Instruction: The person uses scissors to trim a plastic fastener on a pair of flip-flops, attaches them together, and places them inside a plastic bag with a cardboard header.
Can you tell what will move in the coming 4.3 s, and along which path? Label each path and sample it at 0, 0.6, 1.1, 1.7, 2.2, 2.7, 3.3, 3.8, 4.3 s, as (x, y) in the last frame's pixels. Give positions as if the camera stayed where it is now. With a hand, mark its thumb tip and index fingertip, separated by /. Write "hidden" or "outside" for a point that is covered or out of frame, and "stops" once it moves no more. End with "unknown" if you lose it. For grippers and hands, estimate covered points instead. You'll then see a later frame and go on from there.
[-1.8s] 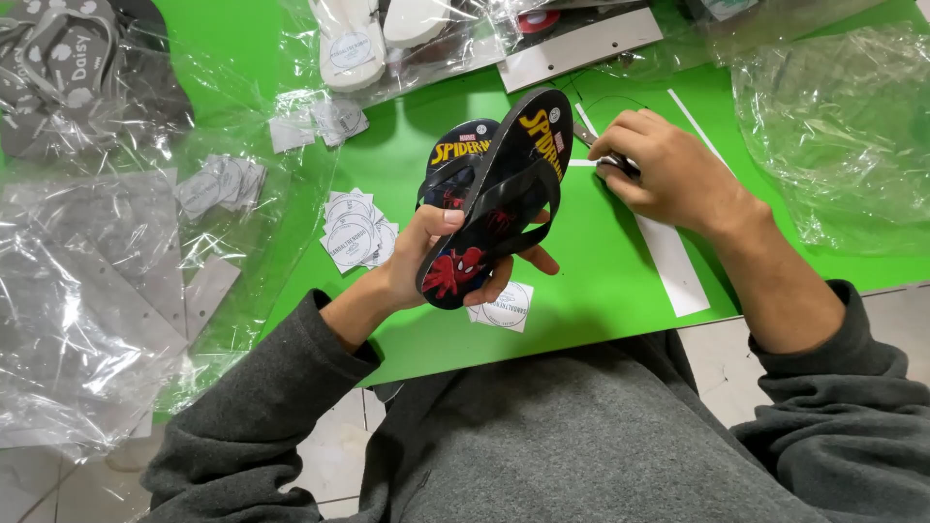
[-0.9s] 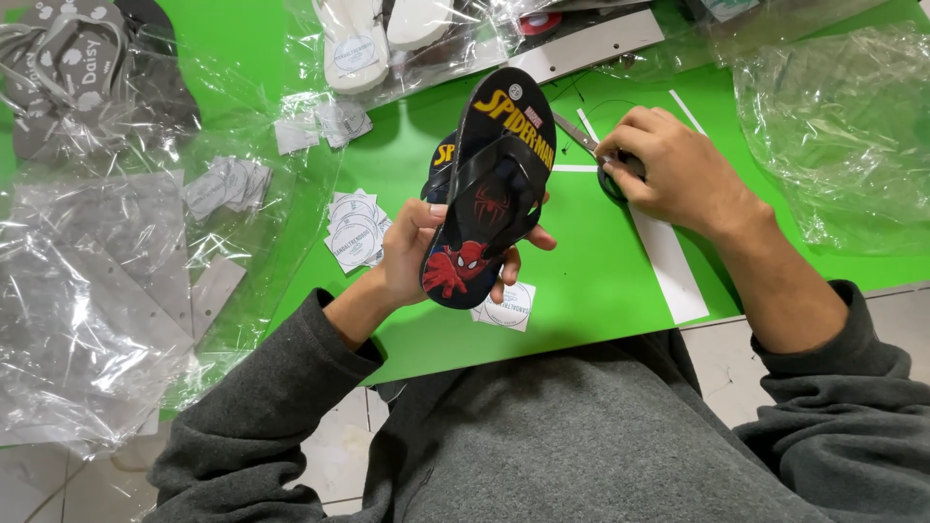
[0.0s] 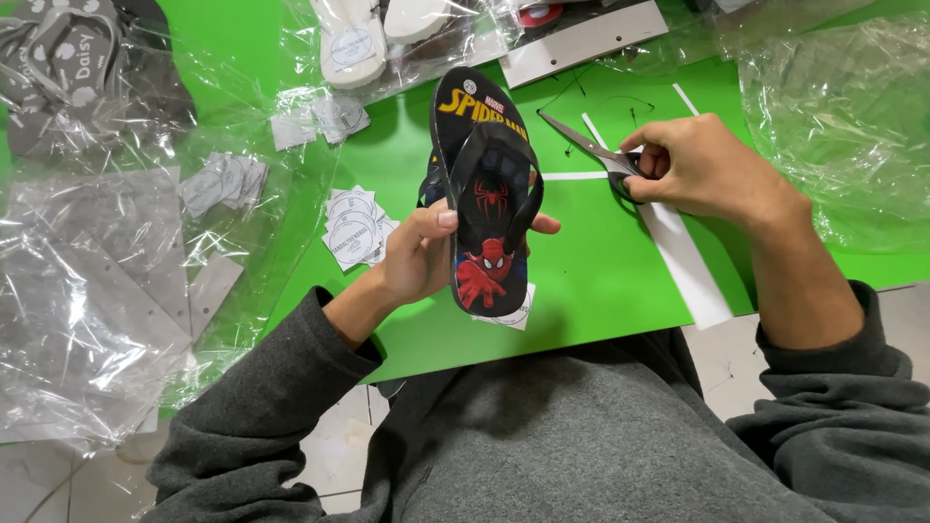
black Spider-Man flip-flop: (487, 192) (478, 200) (484, 210) (505, 212) (499, 202) (497, 178) (451, 134) (433, 142) (434, 147)
black-handled scissors: (607, 158) (672, 163) (700, 142) (745, 119) (720, 160) (604, 263) (572, 248) (565, 240) (564, 241)
left hand: (462, 217)/(530, 197) (480, 246)/(514, 188) (503, 265)/(516, 203) (431, 188)/(492, 156) (384, 165)/(486, 150) (414, 176)/(466, 136) (484, 208)/(455, 145) (491, 214)/(467, 172) (488, 213)/(449, 162)
right hand: (629, 191)/(625, 155) (706, 200)/(691, 174) (710, 181)/(707, 149) (705, 163)/(716, 121) (676, 213)/(709, 162) (601, 304)/(619, 259) (559, 280)/(585, 244) (558, 276)/(581, 240) (559, 274)/(578, 249)

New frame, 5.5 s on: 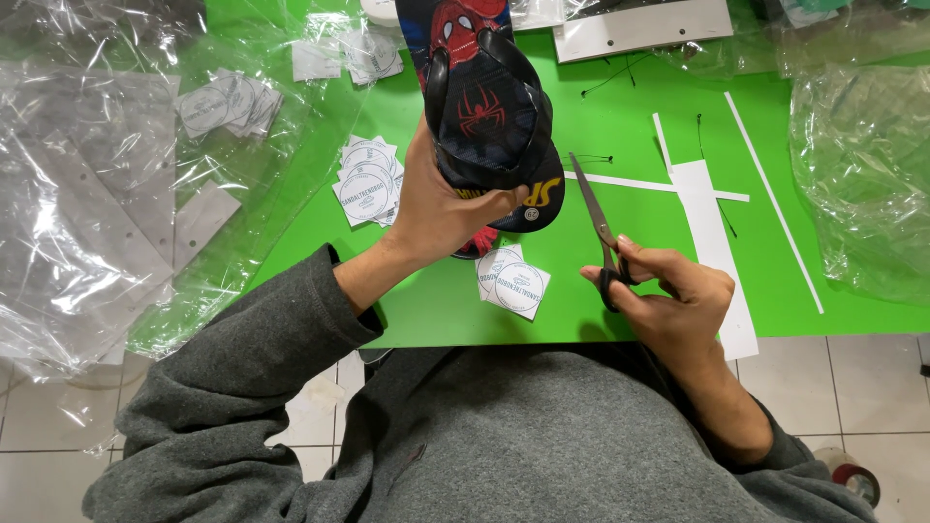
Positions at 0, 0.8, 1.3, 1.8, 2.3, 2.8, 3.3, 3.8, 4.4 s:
left hand: (524, 188)/(491, 111) (520, 187)/(488, 110) (526, 182)/(488, 93) (526, 177)/(486, 91) (527, 187)/(492, 110) (528, 186)/(492, 111) (529, 188)/(494, 115) (530, 190)/(497, 118) (531, 195)/(500, 124)

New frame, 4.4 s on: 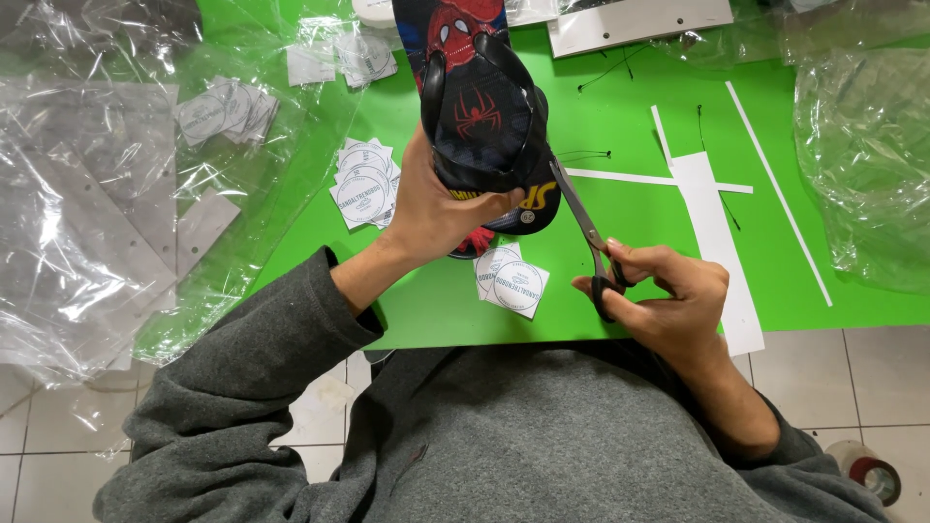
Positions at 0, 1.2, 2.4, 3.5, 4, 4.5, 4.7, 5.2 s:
black Spider-Man flip-flop: (478, 108) (484, 112) (534, 174) (566, 221) (591, 250) (562, 173) (517, 172) (503, 209)
black-handled scissors: (596, 243) (595, 241) (636, 233) (721, 230) (763, 232) (703, 214) (650, 227) (608, 256)
left hand: (522, 193)/(487, 123) (524, 199)/(492, 126) (498, 251)/(529, 173) (508, 221)/(530, 185) (510, 314)/(586, 208) (489, 156)/(482, 111) (468, 118)/(466, 101) (481, 127)/(494, 112)
right hand: (589, 279)/(609, 249) (590, 277)/(610, 250) (604, 258)/(649, 229) (671, 242)/(719, 240) (704, 241)/(757, 245) (651, 239)/(696, 227) (614, 263)/(652, 235) (577, 303)/(607, 257)

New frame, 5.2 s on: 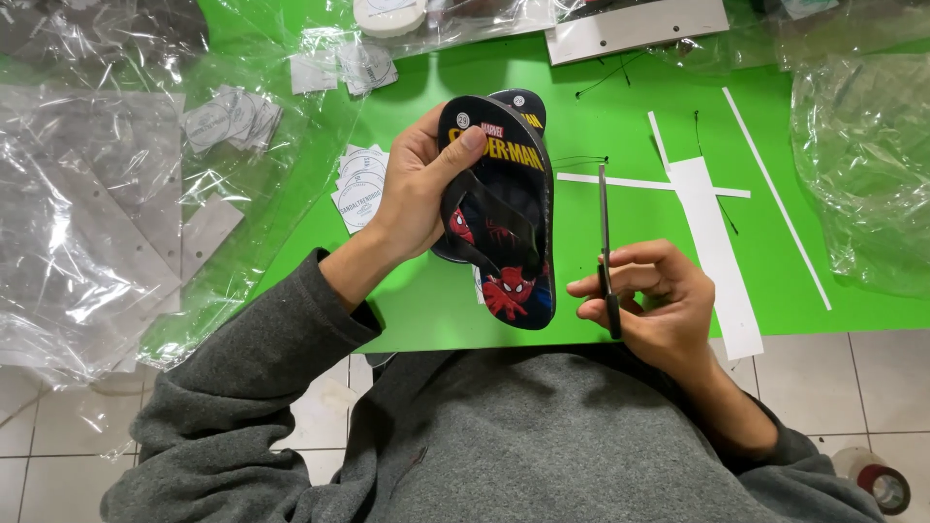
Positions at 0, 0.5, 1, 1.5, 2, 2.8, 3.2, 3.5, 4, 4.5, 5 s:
black Spider-Man flip-flop: (501, 212) (541, 193) (505, 178) (503, 183) (497, 179) (506, 194) (508, 198) (507, 196) (510, 195) (526, 196) (533, 195)
black-handled scissors: (606, 259) (611, 243) (610, 252) (591, 259) (592, 248) (631, 265) (631, 251) (647, 261) (599, 260) stops
left hand: (479, 131)/(493, 116) (542, 228)/(541, 143) (499, 141)/(497, 173) (501, 145)/(486, 178) (495, 146)/(488, 172) (512, 168)/(525, 156) (510, 171)/(529, 141) (506, 172)/(526, 139) (504, 176)/(517, 144) (519, 193)/(517, 143) (522, 206)/(518, 135)
right hand: (576, 305)/(605, 259) (570, 289)/(606, 249) (583, 280)/(620, 249) (584, 274)/(607, 256) (610, 260)/(610, 242) (573, 284)/(611, 257) (593, 270)/(608, 246) (590, 260)/(615, 267) (555, 286)/(590, 279) (554, 283)/(578, 282) (563, 283)/(580, 278)

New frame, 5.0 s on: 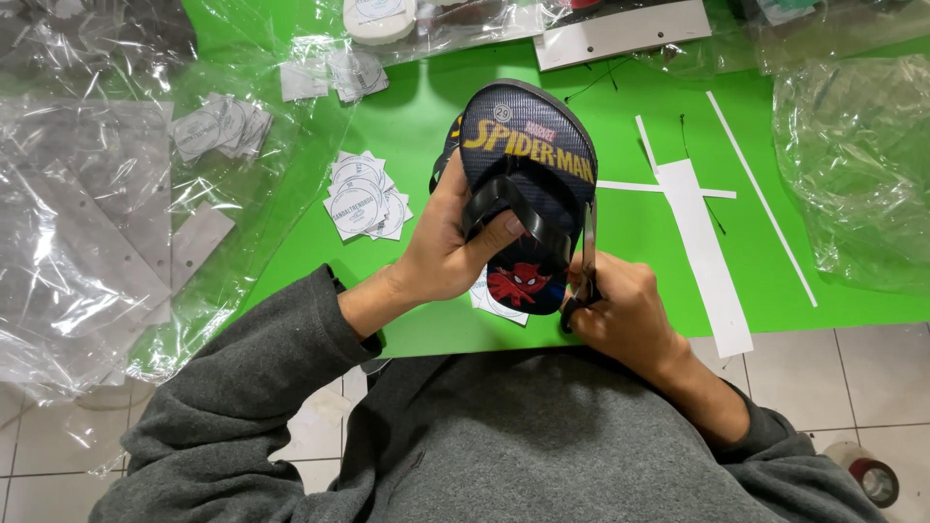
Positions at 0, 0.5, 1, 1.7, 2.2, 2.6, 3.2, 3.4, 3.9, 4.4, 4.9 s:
black Spider-Man flip-flop: (526, 200) (525, 200) (521, 196) (520, 194) (518, 195) (518, 196) (518, 194) (517, 193) (516, 191) (514, 187) (505, 185)
left hand: (515, 211)/(510, 143) (512, 208)/(508, 145) (518, 201)/(515, 139) (511, 203)/(507, 139) (512, 198)/(509, 139) (513, 197)/(509, 138) (510, 201)/(507, 143) (509, 198)/(507, 143) (511, 197)/(503, 144) (508, 192)/(497, 150) (502, 188)/(492, 135)
right hand: (556, 287)/(574, 282) (561, 274)/(571, 274) (553, 284)/(572, 283) (555, 282)/(563, 278) (556, 271)/(563, 269) (551, 286)/(563, 281) (551, 281)/(563, 280) (550, 279)/(562, 281) (552, 275)/(561, 275) (556, 264)/(557, 257) (546, 289)/(554, 277)

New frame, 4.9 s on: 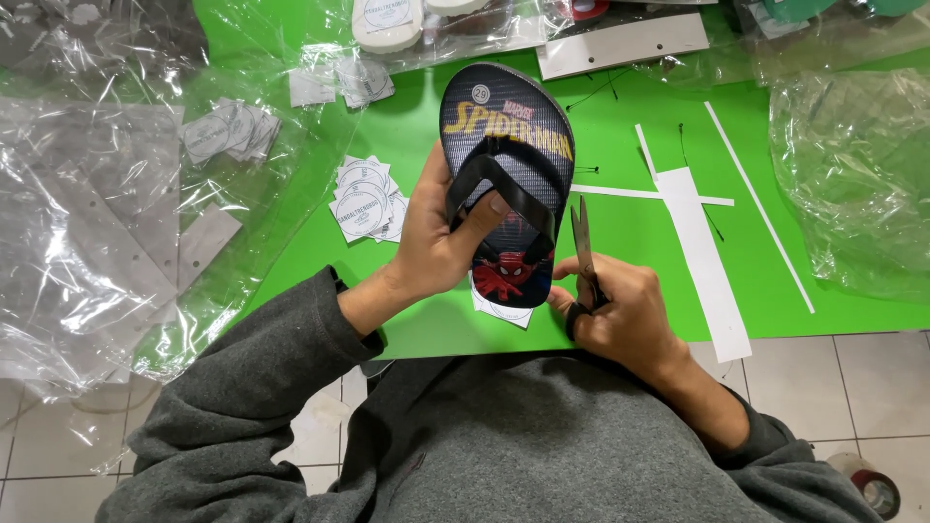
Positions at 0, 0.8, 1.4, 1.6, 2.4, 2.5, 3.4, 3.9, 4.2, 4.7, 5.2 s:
black Spider-Man flip-flop: (509, 189) (509, 189) (506, 188) (506, 186) (517, 202) (511, 195) (541, 215) (586, 196) (578, 199) (575, 197) (588, 184)
black Spider-Man flip-flop: hidden hidden hidden hidden hidden hidden (484, 169) (484, 169) (495, 183) (486, 171) (512, 170)
black-handled scissors: (586, 266) (579, 266) (579, 267) (585, 266) (599, 265) (602, 258) (635, 257) (666, 240) (655, 229) (654, 227) (650, 246)
left hand: (506, 192)/(497, 140) (502, 190)/(492, 143) (502, 192)/(493, 148) (501, 191)/(492, 145) (510, 208)/(505, 153) (505, 194)/(503, 151) (537, 215)/(538, 166) (529, 219)/(526, 146) (491, 182)/(485, 134) (463, 160)/(443, 160) (494, 189)/(479, 167)
right hand: (548, 292)/(556, 281) (546, 289)/(552, 277) (550, 283)/(551, 279) (554, 282)/(560, 278) (550, 290)/(563, 292) (550, 284)/(561, 285) (567, 282)/(571, 264) (600, 254)/(636, 224) (600, 239)/(626, 225) (595, 239)/(620, 226) (590, 251)/(615, 225)

